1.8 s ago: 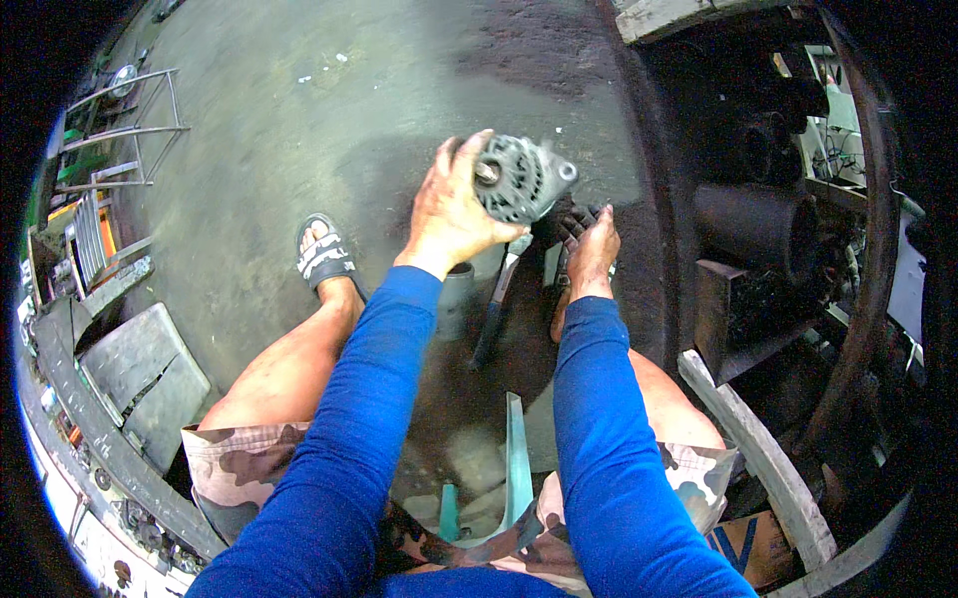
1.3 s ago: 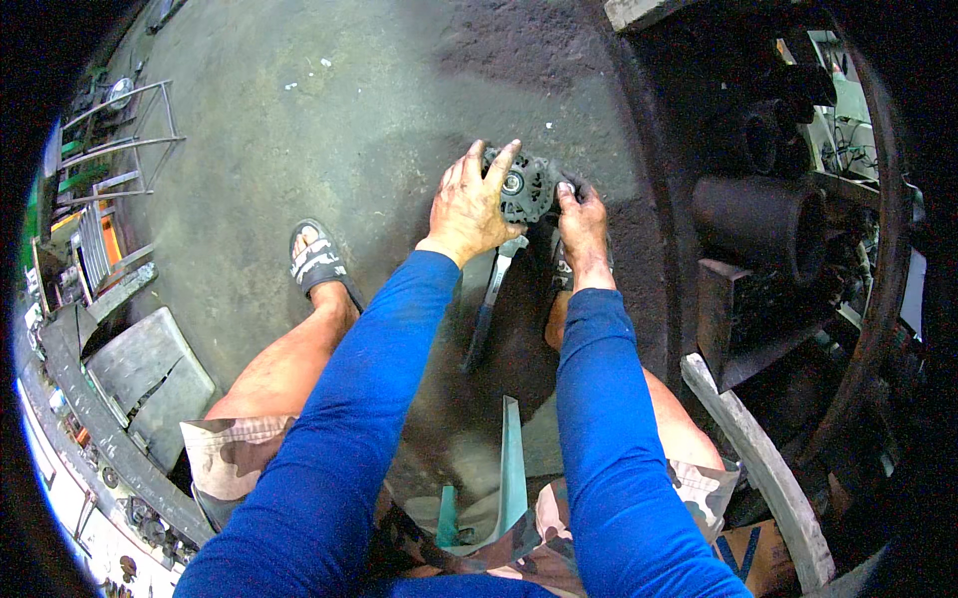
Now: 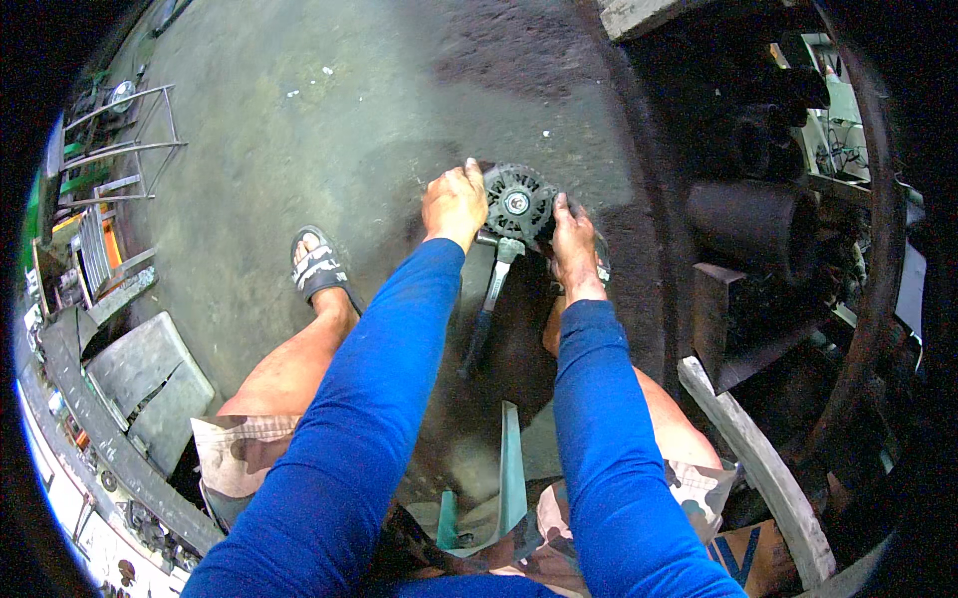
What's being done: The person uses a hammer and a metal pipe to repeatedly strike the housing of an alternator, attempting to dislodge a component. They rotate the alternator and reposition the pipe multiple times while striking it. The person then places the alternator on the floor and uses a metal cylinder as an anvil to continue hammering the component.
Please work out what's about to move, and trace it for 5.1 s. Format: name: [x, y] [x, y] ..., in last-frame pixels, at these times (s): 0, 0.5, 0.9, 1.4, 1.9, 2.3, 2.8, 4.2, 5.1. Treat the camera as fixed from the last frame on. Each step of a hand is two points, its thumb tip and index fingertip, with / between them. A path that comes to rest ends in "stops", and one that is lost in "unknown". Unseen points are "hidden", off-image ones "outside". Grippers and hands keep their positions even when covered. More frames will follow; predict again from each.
alternator housing with rotor: [518, 203] [513, 202] [516, 204] [515, 203] [517, 210] [521, 206] [331, 156] [122, 365] [227, 252]
large metal cylinder with side hole: [741, 147] [741, 147] [741, 147] [741, 147] [741, 147] [741, 147] [741, 147] [743, 147] [666, 306]
left hand: [472, 161]/[463, 184] [468, 162]/[459, 185] [473, 163]/[462, 187] [469, 163]/[462, 185] [473, 163]/[463, 172] [481, 159]/[467, 170] [233, 181]/[305, 111] [122, 321]/[191, 252] [164, 238]/[215, 165]
right hand: [559, 195]/[559, 197] [558, 186]/[564, 191] [564, 196]/[570, 202] [562, 195]/[563, 196] [564, 206]/[562, 204] [567, 202]/[570, 204] [229, 156]/[460, 96] [698, 146]/[708, 139] [820, 311]/[763, 223]

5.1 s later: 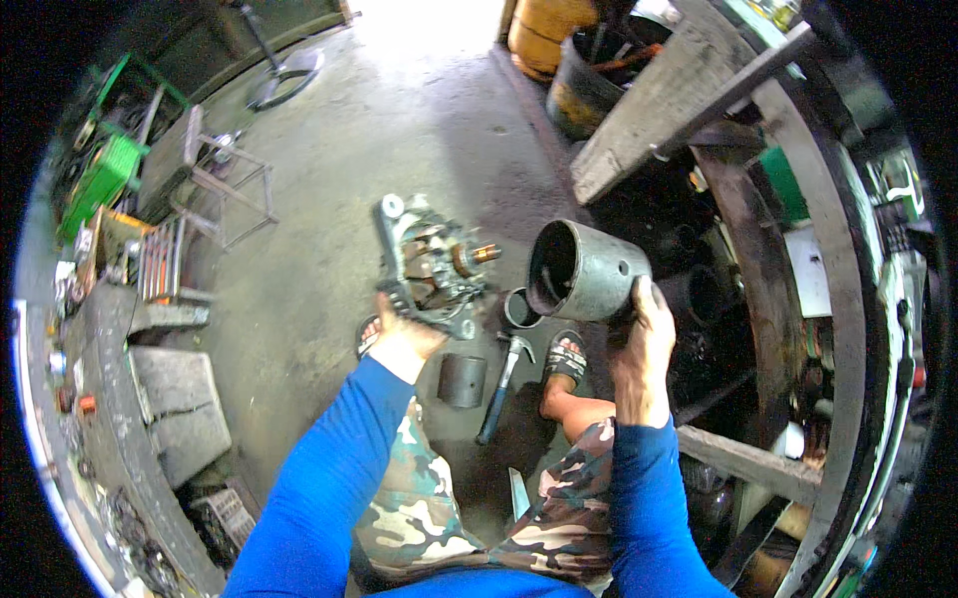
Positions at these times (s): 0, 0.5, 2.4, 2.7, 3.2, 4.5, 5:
alternator housing with rotor: [431, 269] [429, 262] [421, 267] [440, 261] [438, 290] [434, 293] [456, 281]
large metal cylinder with side hole: [587, 272] [534, 253] [512, 326] [523, 305] [537, 298] [527, 353] [540, 341]
left hand: [396, 251]/[439, 232] [404, 255]/[445, 242] [434, 271]/[464, 271] [430, 253]/[474, 260] [438, 258]/[465, 257] [416, 260]/[466, 276] [422, 262]/[493, 275]
right hand: [646, 275]/[627, 263] [555, 280]/[562, 278] [493, 396]/[524, 297] [499, 362]/[550, 259] [524, 295]/[555, 263] [473, 431]/[485, 353] [486, 419]/[492, 368]

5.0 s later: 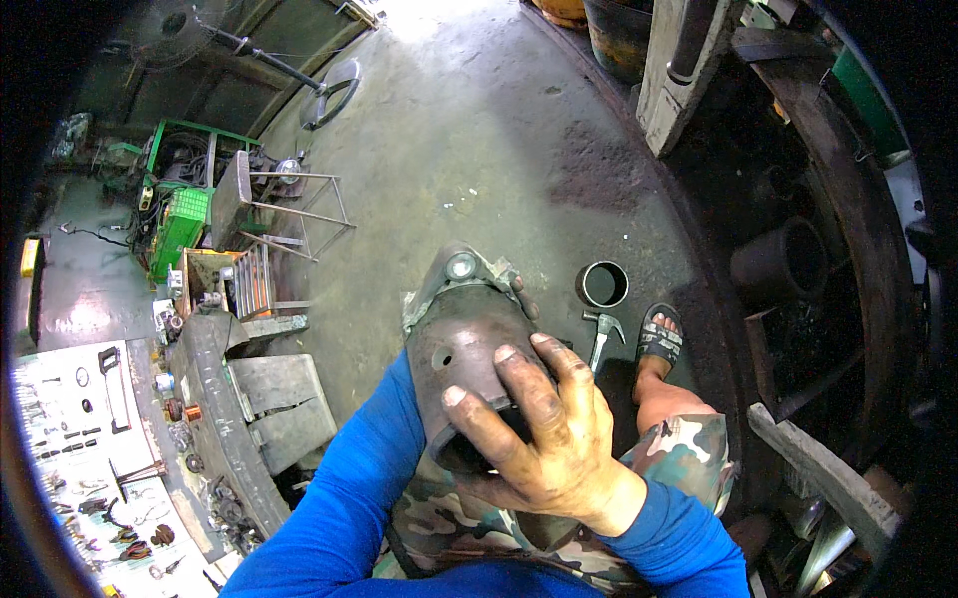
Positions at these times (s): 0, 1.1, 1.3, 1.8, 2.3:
alternator housing with rotor: [461, 284] [476, 263] [454, 269] [485, 263] [452, 277]
large metal cylinder with side hole: [473, 374] [489, 366] [511, 348] [518, 335] [703, 256]
left hand: [422, 270]/[504, 270] [472, 280]/[513, 273] [469, 262]/[514, 259] [472, 255]/[531, 262] [427, 247]/[475, 233]
right hand: [471, 440]/[442, 396] [497, 454]/[495, 362] [510, 439]/[540, 324] [516, 408]/[571, 280] [697, 267]/[747, 230]

